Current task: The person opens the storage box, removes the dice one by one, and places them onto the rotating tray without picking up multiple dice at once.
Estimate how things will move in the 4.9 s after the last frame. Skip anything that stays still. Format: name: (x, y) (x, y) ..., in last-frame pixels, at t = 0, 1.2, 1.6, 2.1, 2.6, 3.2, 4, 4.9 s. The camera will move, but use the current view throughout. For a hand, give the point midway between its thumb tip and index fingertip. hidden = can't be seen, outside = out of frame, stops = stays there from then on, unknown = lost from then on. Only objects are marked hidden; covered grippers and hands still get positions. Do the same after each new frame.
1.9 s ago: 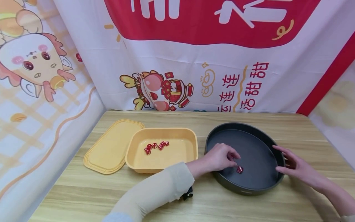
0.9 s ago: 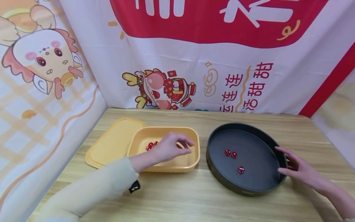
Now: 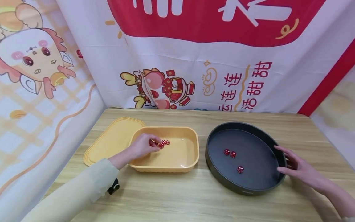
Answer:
red die with white pips: (161, 146) (173, 147) (194, 148) (219, 153) (231, 155) (237, 166) stops
left hand: (158, 147) (172, 148) (194, 149) (218, 154) (230, 156) (232, 157) (208, 153) (164, 143)

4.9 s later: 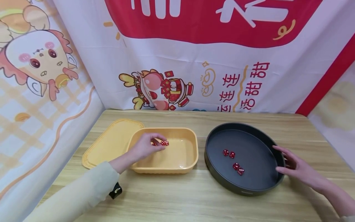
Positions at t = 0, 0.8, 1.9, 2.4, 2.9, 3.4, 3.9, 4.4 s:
red die with white pips: (166, 143) (167, 148) (193, 149) (222, 149) (239, 155) (241, 160) stops
left hand: (163, 144) (167, 151) (193, 150) (221, 149) (238, 155) (241, 156) (226, 152) (200, 150)

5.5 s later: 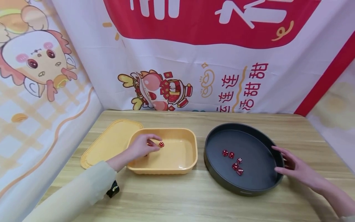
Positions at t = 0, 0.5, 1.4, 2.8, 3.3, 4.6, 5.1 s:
red die with white pips: (161, 144) (162, 146) (167, 145) (229, 146) (235, 155) (234, 160) (234, 160)
left hand: (158, 145) (161, 146) (166, 145) (229, 145) (234, 155) (187, 148) (160, 143)

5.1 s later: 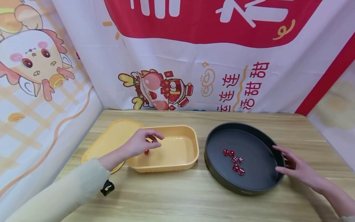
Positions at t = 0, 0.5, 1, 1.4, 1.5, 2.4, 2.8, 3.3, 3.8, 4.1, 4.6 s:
red die with white pips: (153, 143) (153, 143) (153, 143) (157, 146) (158, 147) (177, 141) (206, 144) (231, 145) (239, 146) (237, 147) (238, 151)
left hand: (161, 142) (150, 143) (151, 144) (155, 147) (156, 149) (176, 142) (204, 145) (229, 146) (238, 147) stops

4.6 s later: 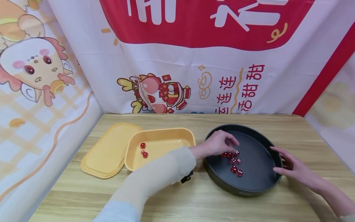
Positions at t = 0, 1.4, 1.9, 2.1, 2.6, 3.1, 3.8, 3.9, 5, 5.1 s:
red die with white pips: (145, 154) (145, 154) (145, 154) (145, 154) (148, 151) (150, 151) (154, 151) (156, 150) (203, 148) (207, 149)
left hand: (233, 148) (161, 145) (145, 153) (144, 154) (147, 155) (148, 153) (153, 153) (155, 152) (202, 149) (206, 150)

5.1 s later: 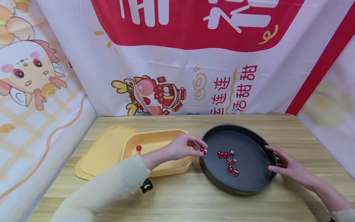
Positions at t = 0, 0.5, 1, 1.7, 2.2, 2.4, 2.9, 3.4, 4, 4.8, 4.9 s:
red die with white pips: (204, 150) (217, 143) (226, 146) (226, 145) (229, 147) stops
left hand: (202, 151) (215, 143) (224, 146) (225, 145) (223, 142) (223, 143) (207, 147) (170, 146) (142, 147) (138, 152) (138, 153)

